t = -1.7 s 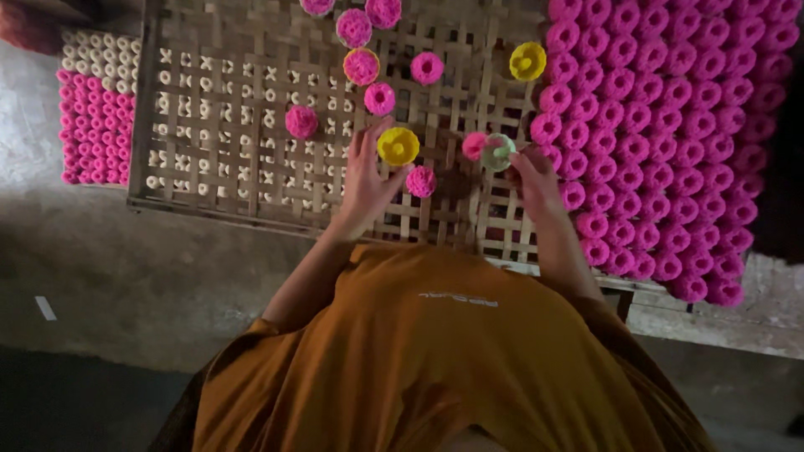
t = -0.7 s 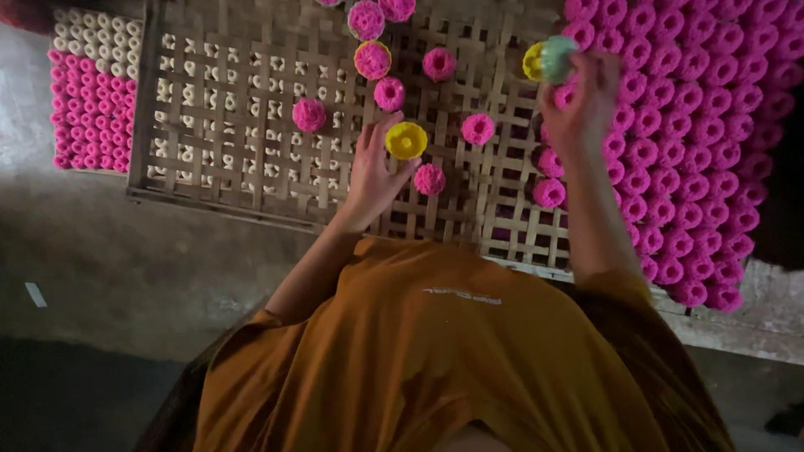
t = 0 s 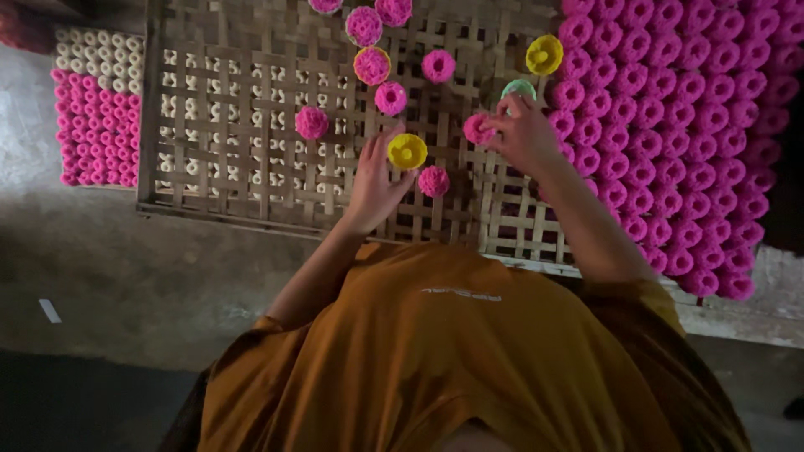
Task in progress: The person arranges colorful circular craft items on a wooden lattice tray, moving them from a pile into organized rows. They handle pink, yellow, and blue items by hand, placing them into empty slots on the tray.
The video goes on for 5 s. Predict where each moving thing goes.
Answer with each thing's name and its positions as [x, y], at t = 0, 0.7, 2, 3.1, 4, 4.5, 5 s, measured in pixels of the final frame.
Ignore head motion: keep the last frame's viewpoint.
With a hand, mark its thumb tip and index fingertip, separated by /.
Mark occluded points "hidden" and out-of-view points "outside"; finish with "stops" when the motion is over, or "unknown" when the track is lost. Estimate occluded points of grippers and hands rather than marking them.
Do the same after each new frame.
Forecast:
pale green plastic mold: [519, 92] [539, 83] hidden hidden hidden hidden hidden
yellow plastic mold: [544, 55] [562, 51] hidden hidden hidden hidden hidden
yellow plastic mold: [372, 65] [372, 65] [372, 65] [567, 189] [624, 169] outside hidden
pink ring: [477, 128] [511, 128] stops
pink ring: [312, 123] [312, 123] [312, 123] [353, 88] [455, 138] [456, 154] [456, 154]
pink ring: [372, 65] [372, 65] [372, 65] [540, 189] [529, 172] stops
left hand: [415, 170]/[402, 125] [409, 168]/[397, 125] [500, 154]/[496, 115] [389, 124]/[389, 82] [469, 156]/[467, 102] [453, 136]/[457, 101] outside
right hand: [488, 144]/[487, 128] [536, 94]/[538, 65] unknown

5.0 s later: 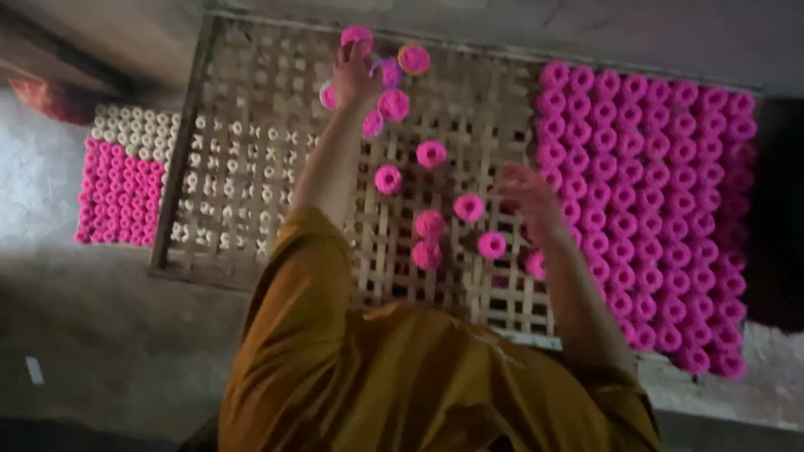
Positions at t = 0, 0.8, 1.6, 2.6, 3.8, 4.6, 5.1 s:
yellow plastic mold: [413, 59] [452, 152] [516, 338] [558, 347] hidden hidden hidden
blue plastic mold: [387, 72] [387, 72] [387, 72] hidden [399, 210] [570, 330] [597, 370]
pink plastic mold: [357, 39] hidden [415, 193] [434, 183] [535, 343] [679, 265] [679, 265]
pink ring: [413, 59] [452, 152] [508, 338] [552, 361] stops
pink ring: [357, 39] hidden [415, 193] [426, 176] [508, 320] [494, 322] [494, 322]
pink ring: [387, 72] [387, 72] [387, 72] hidden [391, 202] [524, 292] [524, 312]
left hand: [378, 70]/[366, 41] [418, 182]/[425, 150] [497, 330]/[512, 289] [434, 192]/[438, 156] [394, 225]/[397, 183] [525, 336]/[566, 298] [538, 311]/[565, 277]
right hand: [529, 185]/[519, 169] [449, 154]/[452, 141] [513, 326]/[506, 308] [521, 332]/[545, 322] [524, 347]/[540, 349] [545, 326]/[545, 303] [554, 356]/[582, 354]

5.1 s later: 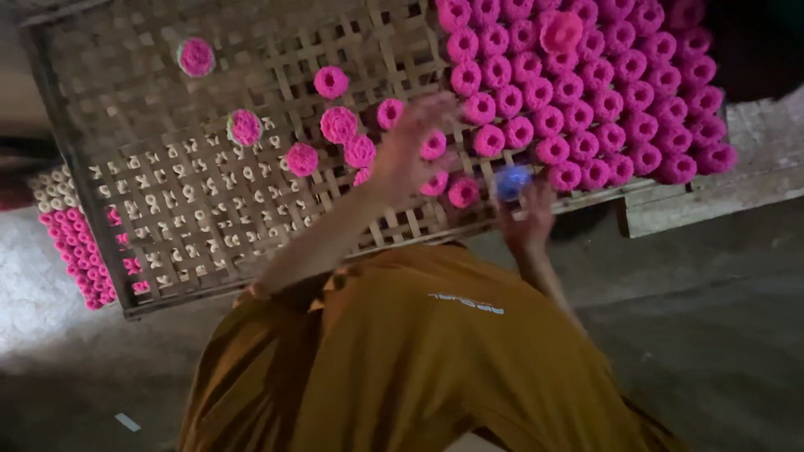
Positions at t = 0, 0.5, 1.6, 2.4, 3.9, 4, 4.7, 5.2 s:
yellow plastic mold: hidden outside [499, 173] hidden hidden hidden hidden hidden
blue plastic mold: [513, 183] [528, 158] [533, 183] hidden hidden hidden hidden hidden
pink plastic mold: [339, 124] [339, 124] [339, 124] [339, 124] [376, 127] [361, 150] [202, 252] [202, 252]
pale green plastic mold: [245, 127] [245, 127] [245, 127] [245, 127] [189, 160] [194, 156] [308, 213] [393, 83]
pale green plastic mold: [196, 56] [196, 56] [196, 56] [196, 56] [196, 56] [196, 56] [196, 56] [188, 95]
pink ring: [468, 184] [477, 209] stops
pink ring: [339, 124] [339, 124] [339, 124] [339, 124] [363, 131] [350, 155] [281, 181] [281, 181]
pink ring: [245, 127] [245, 127] [245, 127] [245, 127] [174, 165] [179, 161] [250, 236] [247, 192]
pink ring: [196, 56] [196, 56] [196, 56] [196, 56] [196, 56] [196, 56] [196, 56] [185, 96]
left hand: [454, 157]/[458, 106] outside [494, 168]/[494, 145] [323, 180]/[318, 157] [236, 155]/[193, 123] [235, 157]/[204, 126] [342, 231]/[341, 173] [237, 107]/[202, 69]
right hand: [498, 196]/[523, 182] [521, 181]/[539, 167] [538, 174]/[518, 166] outside/[688, 21] [417, 131]/[432, 126] [416, 141]/[428, 129] [365, 195]/[359, 182] [412, 87]/[419, 81]

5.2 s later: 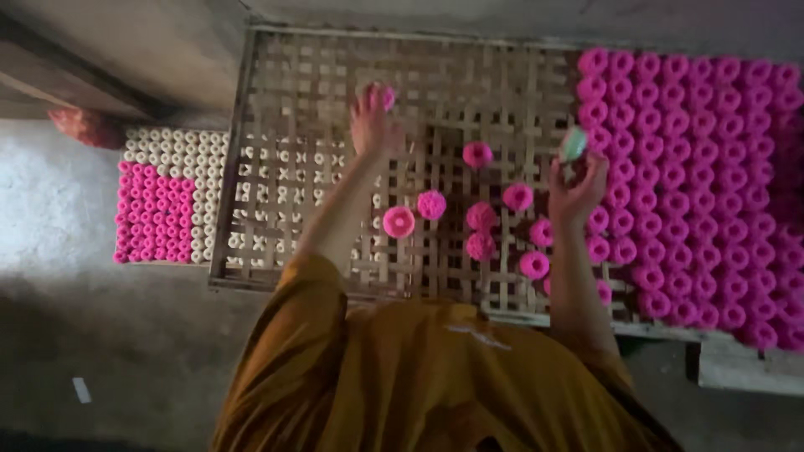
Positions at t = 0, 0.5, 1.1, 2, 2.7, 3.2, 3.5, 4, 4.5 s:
pale green plastic mold: [573, 144] [488, 175] [431, 246] [393, 221] [471, 259] hidden hidden hidden hidden
pale green plastic mold: [383, 97] [381, 83] [537, 167] [529, 184] [476, 259] hidden hidden hidden hidden
pink ring: [538, 270] [538, 270] [538, 270] [538, 270] [538, 270] [538, 270] [468, 251] [513, 246] [521, 237]
pink ring: [602, 293] [602, 293] [602, 293] [602, 293] [602, 293] [602, 293] [515, 270] [552, 257] [557, 248]
pink ring: [499, 202] [515, 162] stops
pink ring: [384, 97] [383, 83] [522, 171] [481, 178] stops
left hand: [395, 117]/[384, 78] [395, 94]/[384, 79] [454, 216]/[458, 169] [403, 230]/[393, 190] [459, 286]/[475, 220] [482, 247]/[485, 221] [464, 254]/[473, 237] [514, 245]/[507, 214] [522, 232]/[514, 223]
right hand: [566, 151]/[573, 148] [494, 206]/[504, 185] [514, 194]/[536, 176] [522, 195]/[542, 180] [477, 250]/[470, 235] unknown

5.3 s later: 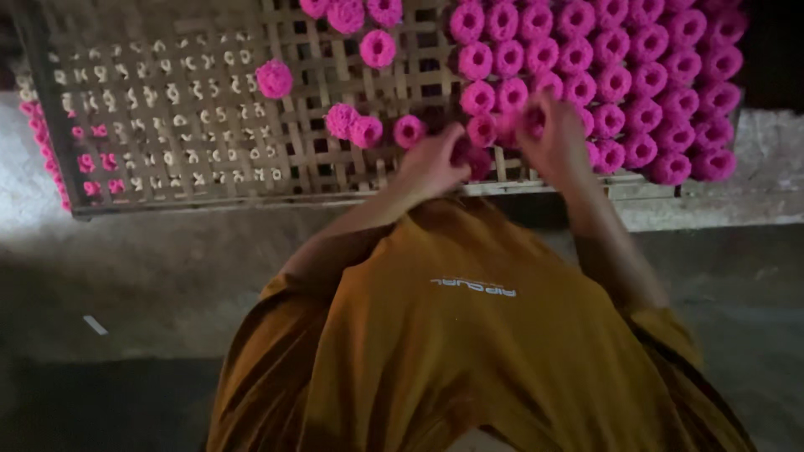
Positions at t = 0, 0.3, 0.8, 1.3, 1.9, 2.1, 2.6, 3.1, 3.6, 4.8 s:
pink ring: [315, 5] [315, 5] [276, 6] [251, 6] outside outside outside stops
pink ring: [274, 79] [274, 79] [274, 79] [274, 79] hidden hidden hidden [186, 65] outside outside
pink ring: [472, 161] [498, 178] [463, 171] [457, 170] stops
pink ring: [533, 123] [523, 175] [494, 170] [492, 168] hidden hidden hidden hidden hidden hidden
pink ring: [384, 10] [384, 10] [384, 10] [312, 12] outside outside outside outside stops
pink ring: [345, 14] [345, 14] [345, 14] [345, 14] [345, 14] [345, 14] [345, 14] outside outside outside
left hand: [467, 165]/[462, 129] [484, 183]/[488, 159] [460, 157]/[463, 138] [282, 12]/outside outside outside outside [257, 97]/[250, 81] outside outside
right hand: [515, 121]/[524, 110] [525, 176]/[532, 156] [499, 153]/[503, 137] [366, 14]/outside outside outside outside [323, 60]/[320, 36] outside outside

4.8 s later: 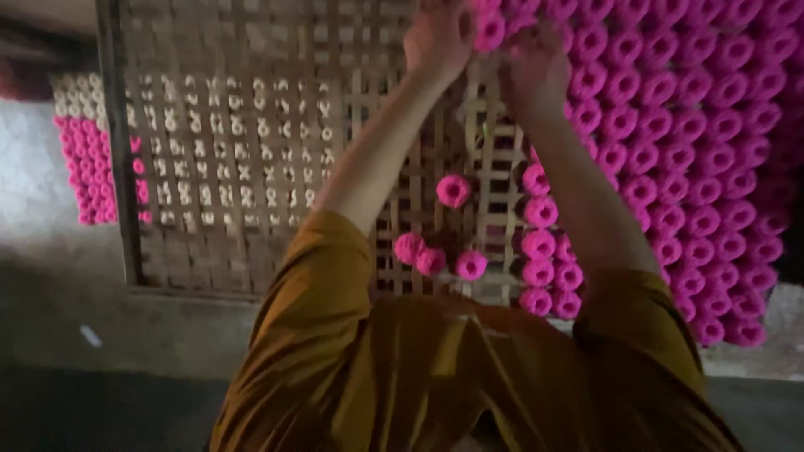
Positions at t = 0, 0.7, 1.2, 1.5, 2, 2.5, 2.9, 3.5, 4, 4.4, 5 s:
pink ring: [452, 191] [475, 143] [503, 53] [510, 48] [524, 38] stops
pink ring: [487, 31] [489, 19] [490, 9] stops
pink ring: [410, 249] [414, 219] [465, 38] [451, 63] [438, 106] [440, 174] [442, 179] [456, 160] [491, 75] [485, 74] [476, 64]
pink ring: [430, 261] [426, 232] [474, 43] [464, 56] [450, 81] [477, 73] [486, 67] [487, 49] [489, 32] stops
pink ring: [471, 265] [471, 265] [471, 265] [471, 265] [471, 265] [471, 265] [471, 265] [478, 242] [531, 82] [510, 74] [507, 64]
pink ring: [520, 31] [522, 18] [523, 8] stops
left hand: [471, 30]/[460, 9] [416, 214]/[414, 195] [471, 53]/[464, 6] [455, 67]/[456, 39] [443, 116]/[437, 80] [439, 193]/[449, 150] [429, 189]/[435, 157] [451, 159]/[451, 145] [478, 81]/[470, 43] [480, 66]/[472, 59] [462, 50]/[458, 27]
right hand: [506, 71]/[508, 56] [483, 140]/[492, 134] [514, 50]/[524, 41] [496, 63]/[493, 50] [460, 80]/[469, 65] [487, 72]/[493, 61] [499, 58]/[503, 50] [482, 246]/[479, 233] [535, 89]/[544, 66] [531, 61]/[531, 46] [533, 162]/[540, 146]

